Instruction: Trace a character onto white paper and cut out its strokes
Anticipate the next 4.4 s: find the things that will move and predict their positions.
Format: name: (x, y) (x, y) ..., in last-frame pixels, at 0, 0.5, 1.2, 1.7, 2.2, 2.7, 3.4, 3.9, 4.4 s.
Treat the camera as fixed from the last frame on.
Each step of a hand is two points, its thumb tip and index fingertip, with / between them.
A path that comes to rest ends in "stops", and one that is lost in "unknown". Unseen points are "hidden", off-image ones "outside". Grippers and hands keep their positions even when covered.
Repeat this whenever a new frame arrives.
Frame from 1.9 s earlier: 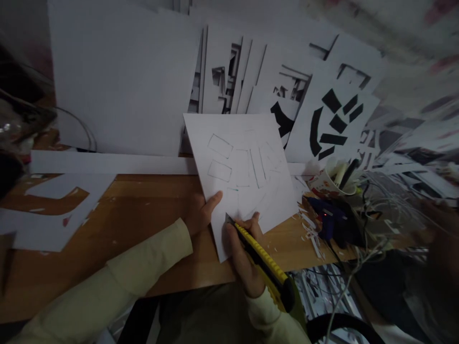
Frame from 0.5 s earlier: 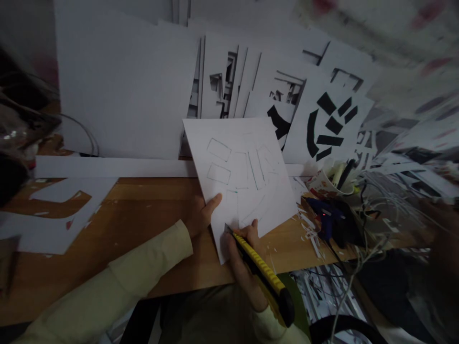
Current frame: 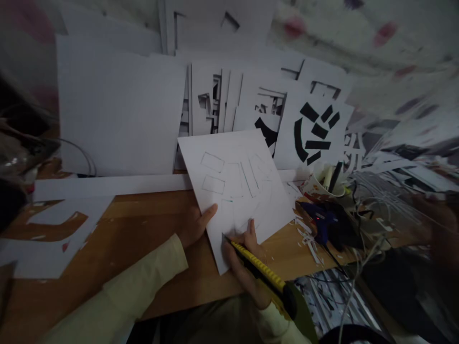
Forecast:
white board with traced character outlines: (235, 188) (240, 192) (247, 201) (245, 199) (244, 199) (245, 200) (248, 203) (249, 203) (254, 205)
yellow and black utility knife: (261, 269) (269, 269) (280, 270) (279, 269) (280, 272) (280, 270) hidden hidden (301, 263)
left hand: (218, 203)/(220, 206) (223, 206)/(225, 207) (228, 236)/(225, 220) (224, 241)/(224, 219) (227, 242)/(226, 221) (228, 239)/(226, 221) (232, 229)/(226, 217) (226, 222)/(220, 212) (225, 243)/(223, 221)

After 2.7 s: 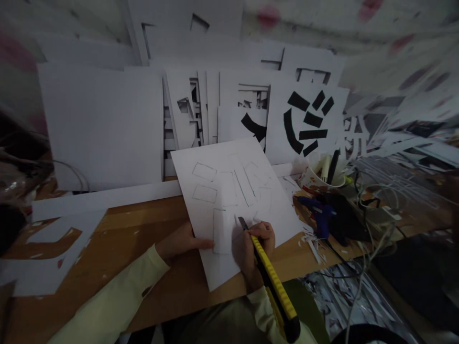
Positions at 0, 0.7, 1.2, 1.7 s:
white board with traced character outlines: (233, 202) (237, 205) (238, 204) (243, 205)
yellow and black utility knife: (270, 273) hidden hidden (290, 265)
left hand: (215, 244)/(216, 225) (219, 233)/(216, 221) (212, 227)/(210, 216) (211, 248)/(213, 225)

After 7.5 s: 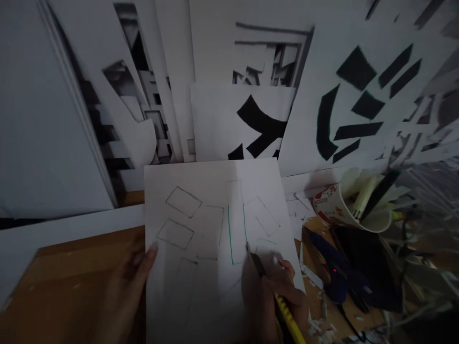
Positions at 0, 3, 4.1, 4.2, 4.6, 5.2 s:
white board with traced character outlines: hidden (221, 237) (214, 241) (213, 241) (208, 247) (202, 291)
yellow and black utility knife: (280, 301) hidden hidden (278, 312) outside outside

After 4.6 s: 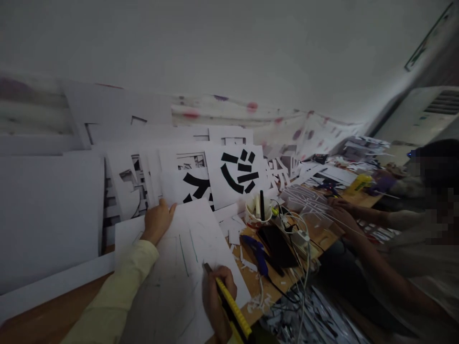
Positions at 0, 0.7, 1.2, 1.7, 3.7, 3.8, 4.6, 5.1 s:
white board with traced character outlines: (176, 269) (173, 315) (173, 310) (167, 311) stops
yellow and black utility knife: (232, 306) (253, 263) (203, 229) stops
left hand: (175, 205)/(164, 207) (173, 231)/(167, 243) (174, 233)/(169, 243) stops
right hand: (212, 274)/(213, 283) (218, 261)/(219, 263) (184, 228)/(191, 237) (182, 232)/(189, 240) (175, 240)/(180, 246) (175, 239)/(181, 246) (176, 239)/(183, 246) (178, 239)/(186, 246)

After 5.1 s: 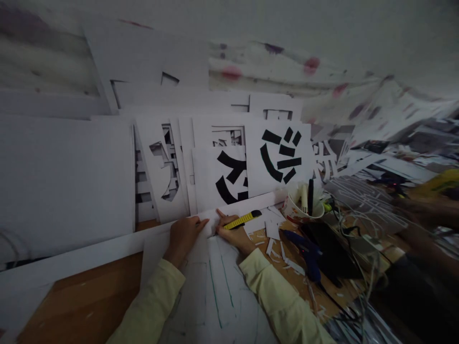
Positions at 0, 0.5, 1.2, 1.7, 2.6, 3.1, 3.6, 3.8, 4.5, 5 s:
right hand: (213, 226)/(222, 235) (218, 226)/(225, 233) (221, 224)/(230, 232) (224, 225)/(229, 230) (210, 225)/(215, 231) (209, 227)/(221, 234) (210, 224)/(214, 231) (209, 224)/(214, 230) (207, 223)/(213, 233) (207, 225)/(214, 236)

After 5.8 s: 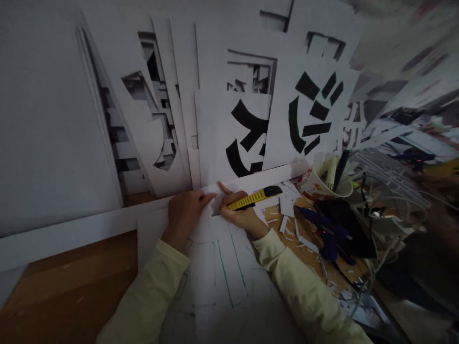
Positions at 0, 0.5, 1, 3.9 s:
yellow and black utility knife: (252, 199) (257, 197) (261, 195) (257, 208)
left hand: (214, 194)/(201, 207) (214, 194)/(202, 206) (215, 194)/(203, 205) (376, 259)/(364, 242)
right hand: (216, 204)/(230, 214) (222, 202)/(237, 209) (226, 203)/(235, 207) (236, 209)/(234, 195)

